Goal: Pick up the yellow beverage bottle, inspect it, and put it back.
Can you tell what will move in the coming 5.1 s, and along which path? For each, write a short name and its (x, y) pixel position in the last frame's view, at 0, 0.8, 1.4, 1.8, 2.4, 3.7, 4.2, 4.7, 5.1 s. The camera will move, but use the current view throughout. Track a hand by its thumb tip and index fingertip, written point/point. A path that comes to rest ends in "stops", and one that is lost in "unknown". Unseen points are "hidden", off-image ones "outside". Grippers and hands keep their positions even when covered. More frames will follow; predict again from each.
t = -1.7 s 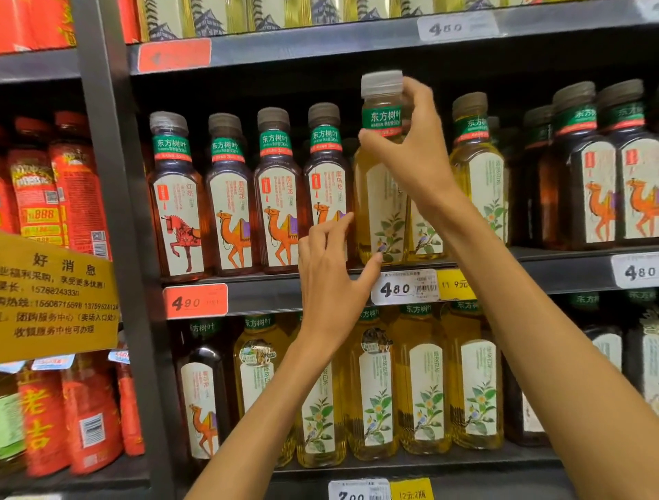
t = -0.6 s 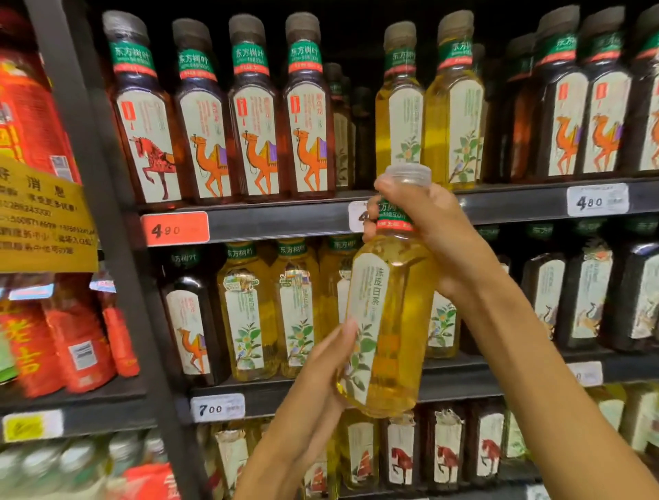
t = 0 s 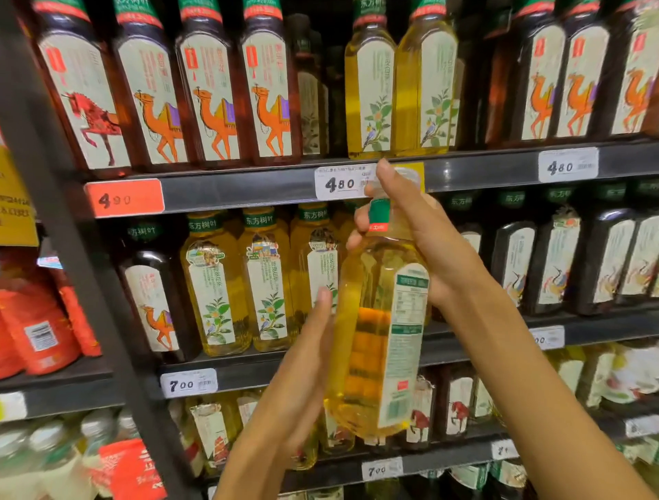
yellow tea bottle: (380, 314) (482, 319) (468, 337) (471, 352) (476, 380) (474, 319) (447, 336) (438, 326) (450, 310)
left hand: (333, 293)/(385, 302) (484, 323)/(479, 340) (451, 331)/(470, 336) unknown
right hand: (374, 166)/(354, 184) (453, 195)/(434, 215) (440, 225)/(424, 243) unknown

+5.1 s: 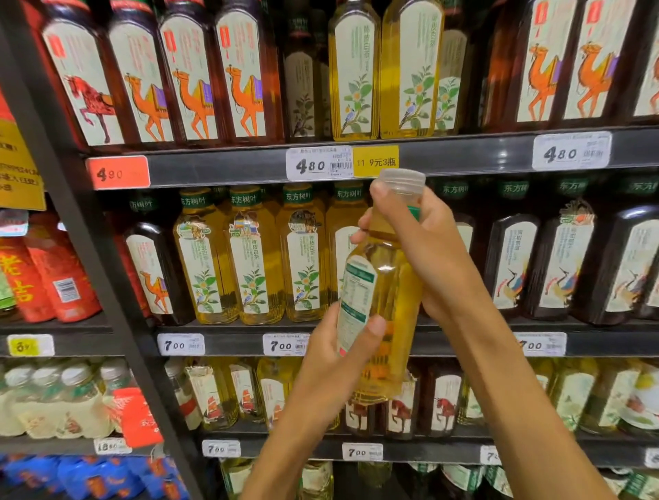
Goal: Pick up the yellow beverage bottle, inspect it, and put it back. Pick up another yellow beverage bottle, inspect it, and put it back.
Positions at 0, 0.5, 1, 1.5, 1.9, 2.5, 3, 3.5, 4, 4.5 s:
yellow tea bottle: (381, 297) (378, 310) (358, 216) (327, 33) (315, 42) (303, 59) stops
yellow tea bottle: (354, 62) (354, 62) (354, 62) (354, 62) (354, 62) (354, 62) (350, 50) (358, 47) (360, 21) (373, 168)
left hand: (371, 311)/(378, 289) (345, 297)/(393, 310) (383, 241)/(357, 204) (324, 77)/(295, 44) (320, 68)/(283, 37) (304, 90)/(268, 51) (334, 106)/(330, 67) (351, 107)/(338, 73) (392, 109)/(325, 46) (365, 190)/(371, 180)
right hand: (372, 185)/(368, 185) (393, 175)/(365, 185) (359, 69)/(353, 80) outside outside (287, 22)/outside outside outside outside (364, 36)/(365, 25)

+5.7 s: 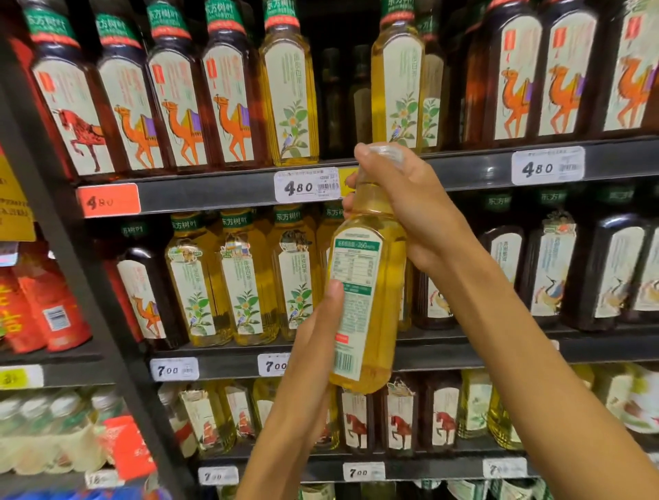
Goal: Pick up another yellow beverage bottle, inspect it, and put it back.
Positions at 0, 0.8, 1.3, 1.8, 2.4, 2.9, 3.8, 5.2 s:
yellow tea bottle: (367, 283) (371, 314) (380, 329) (390, 345) (369, 309) (363, 309) (377, 317) (381, 287)
left hand: (338, 291)/(367, 272) (337, 303)/(412, 327) unknown
right hand: (354, 149)/(354, 153) (360, 188)/(350, 197) unknown

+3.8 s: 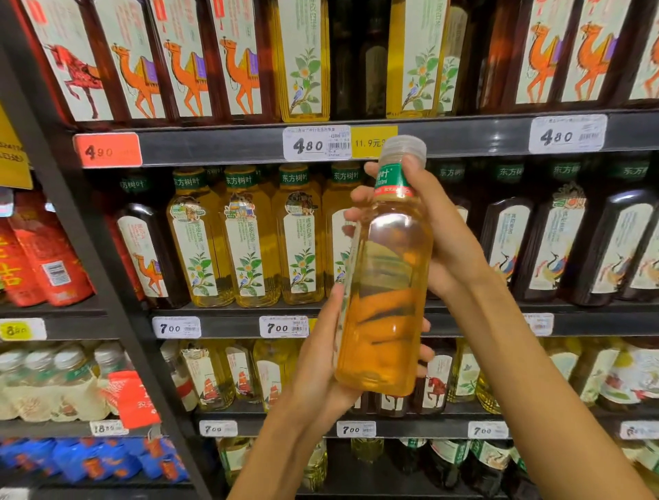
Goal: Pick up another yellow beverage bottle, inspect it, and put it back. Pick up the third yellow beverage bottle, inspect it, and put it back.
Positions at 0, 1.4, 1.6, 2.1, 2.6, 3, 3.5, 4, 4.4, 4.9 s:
yellow tea bottle: (386, 278) (390, 249) (391, 230) (390, 58) (380, 16) (366, 23) (362, 35) (360, 41) stops
yellow tea bottle: (417, 41) (417, 41) (417, 41) (417, 41) (417, 41) (417, 41) (417, 41) outside outside (435, 200)
left hand: (344, 282)/(409, 296) (403, 267)/(403, 246) (424, 265)/(395, 219) (385, 77)/(343, 41) (382, 37)/outside (378, 52)/(328, 13) (376, 83)/(342, 29) (414, 92)/(395, 54) (478, 98)/(406, 43) (444, 248)/(424, 225)
right hand: (396, 159)/(361, 171) (409, 122)/(386, 132) (406, 89)/(392, 95) outside outside outside (372, 1)/outside outside outside (435, 74)/(399, 100)

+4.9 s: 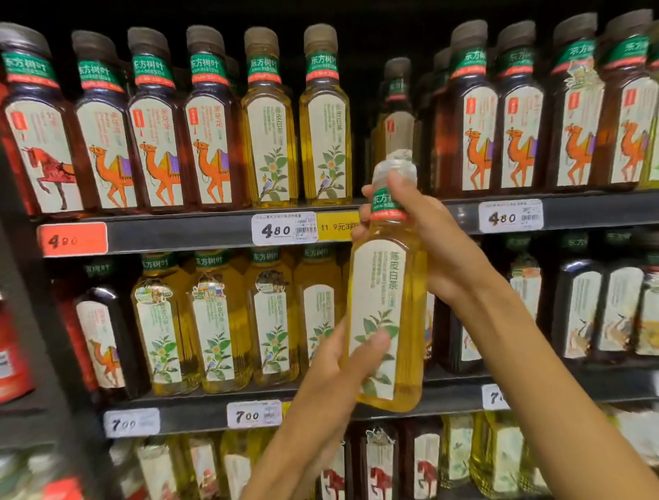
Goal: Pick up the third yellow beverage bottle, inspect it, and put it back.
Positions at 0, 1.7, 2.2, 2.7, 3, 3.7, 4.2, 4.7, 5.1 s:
yellow tea bottle: (388, 299) (366, 381) (381, 405) (395, 426) (394, 425) (377, 378) (388, 383) (386, 383) (382, 370)
left hand: (405, 341)/(389, 307) (325, 372)/(364, 351) unknown
right hand: (383, 176)/(356, 194) (366, 236)/(354, 245) unknown

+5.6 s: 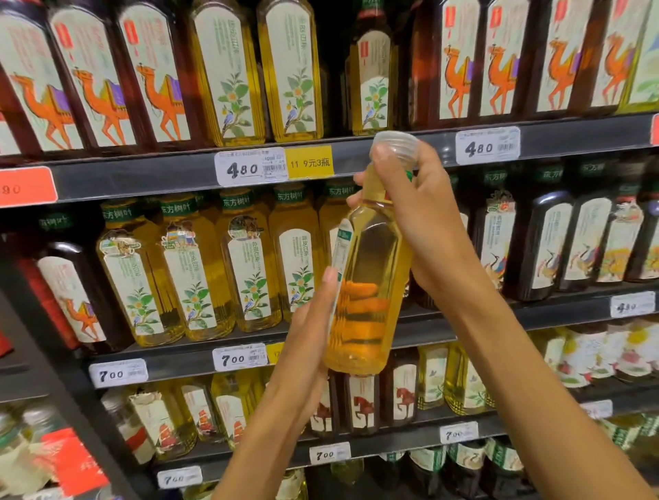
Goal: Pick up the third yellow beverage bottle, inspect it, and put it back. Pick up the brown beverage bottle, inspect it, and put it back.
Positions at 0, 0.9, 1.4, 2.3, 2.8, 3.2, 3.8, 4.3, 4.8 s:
yellow tea bottle: (371, 266) (397, 15) (367, 35) (345, 48) stops
brown tea bottle with camel label: (452, 46) (452, 46) (452, 46) (452, 46) outside outside (628, 192) (552, 313) (528, 327)
left hand: (331, 273)/(377, 282) (402, 99)/(353, 31) (380, 92)/(344, 27) (356, 131)/(349, 78) (449, 115)/(415, 66) (505, 85)/(432, 8) (541, 223)/(520, 223) (492, 297)/(557, 340) (454, 315)/(533, 339)
right hand: (375, 145)/(374, 140) outside outside outside (427, 6)/outside outside (541, 67)/(491, 92) (533, 153)/(479, 171) (499, 168)/(453, 184)

